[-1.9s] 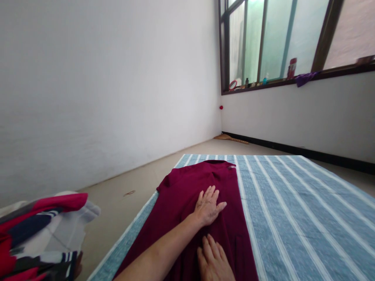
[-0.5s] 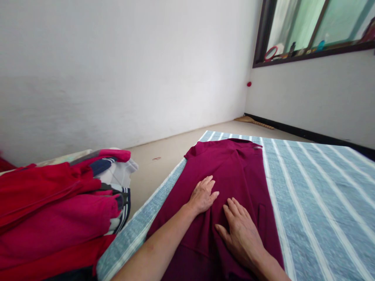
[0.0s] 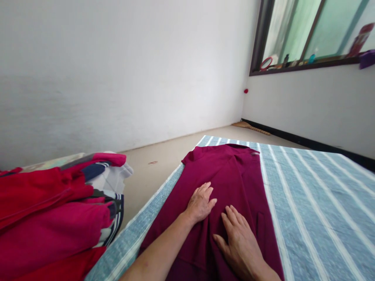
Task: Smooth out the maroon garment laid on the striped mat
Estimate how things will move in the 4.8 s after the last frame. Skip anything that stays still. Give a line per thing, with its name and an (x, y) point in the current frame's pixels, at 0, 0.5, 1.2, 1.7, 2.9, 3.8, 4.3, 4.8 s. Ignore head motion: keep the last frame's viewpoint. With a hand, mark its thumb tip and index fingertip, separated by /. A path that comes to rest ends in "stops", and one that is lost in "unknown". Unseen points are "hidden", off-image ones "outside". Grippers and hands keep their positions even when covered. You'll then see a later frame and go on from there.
maroon garment: (217, 205) (215, 202) (215, 202) (214, 196) (214, 189) (214, 188) (213, 191) hidden
left hand: (215, 200)/(214, 189) (214, 200)/(214, 189) (214, 200)/(214, 189) (233, 179)/(235, 179) (237, 180)/(240, 179) (233, 168)/(234, 172) (213, 153)/(214, 157) (175, 170)/(175, 169)

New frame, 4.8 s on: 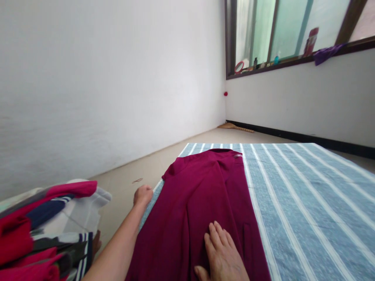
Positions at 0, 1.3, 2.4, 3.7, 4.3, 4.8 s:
maroon garment: hidden (198, 201) (198, 202) (200, 211) (201, 213) (202, 215)
left hand: (153, 192)/(153, 191) (225, 189)/(228, 184) (212, 169)/(214, 172) (198, 205)/(201, 193) (194, 211)/(197, 209) (195, 210)/(198, 212)

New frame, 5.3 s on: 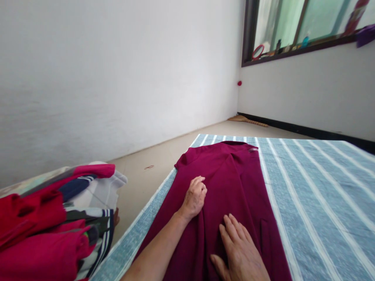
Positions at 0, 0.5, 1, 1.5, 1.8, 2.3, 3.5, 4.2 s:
left hand: (203, 189)/(206, 192) (161, 174)/(165, 177) (166, 185)/(165, 187) stops

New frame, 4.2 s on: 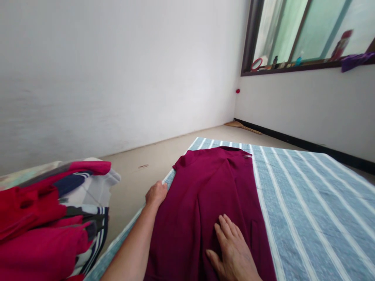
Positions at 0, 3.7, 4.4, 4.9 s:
maroon garment: (208, 207) (209, 181) (212, 179) (212, 176)
right hand: (208, 251)/(213, 226) (234, 153)/(233, 156) (241, 155)/(244, 157) (239, 152)/(242, 152)

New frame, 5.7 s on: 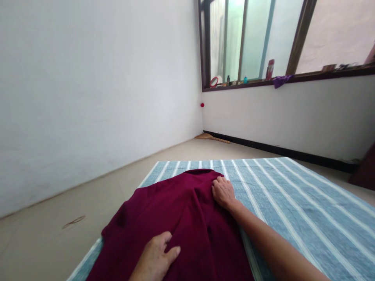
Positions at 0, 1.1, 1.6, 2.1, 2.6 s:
maroon garment: (176, 237) (172, 245) (172, 246) (169, 251) (168, 251)
left hand: (182, 248)/(176, 249) (176, 253)/(170, 255) (178, 251)/(173, 253) (178, 250)/(171, 254) (184, 242)/(170, 255)
right hand: (213, 185)/(214, 187) (207, 197)/(213, 187) (204, 194)/(213, 183) (200, 195)/(204, 203) (200, 203)/(201, 203)

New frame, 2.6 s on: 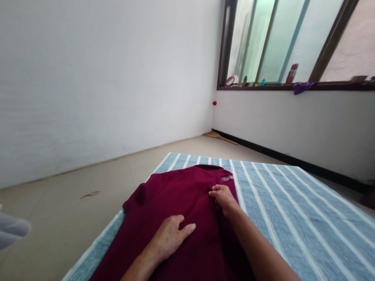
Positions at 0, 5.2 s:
maroon garment: (179, 229) (177, 263)
left hand: (194, 224)/(182, 232) (229, 240)/(216, 214)
right hand: (210, 194)/(210, 194) (218, 183)/(217, 178)

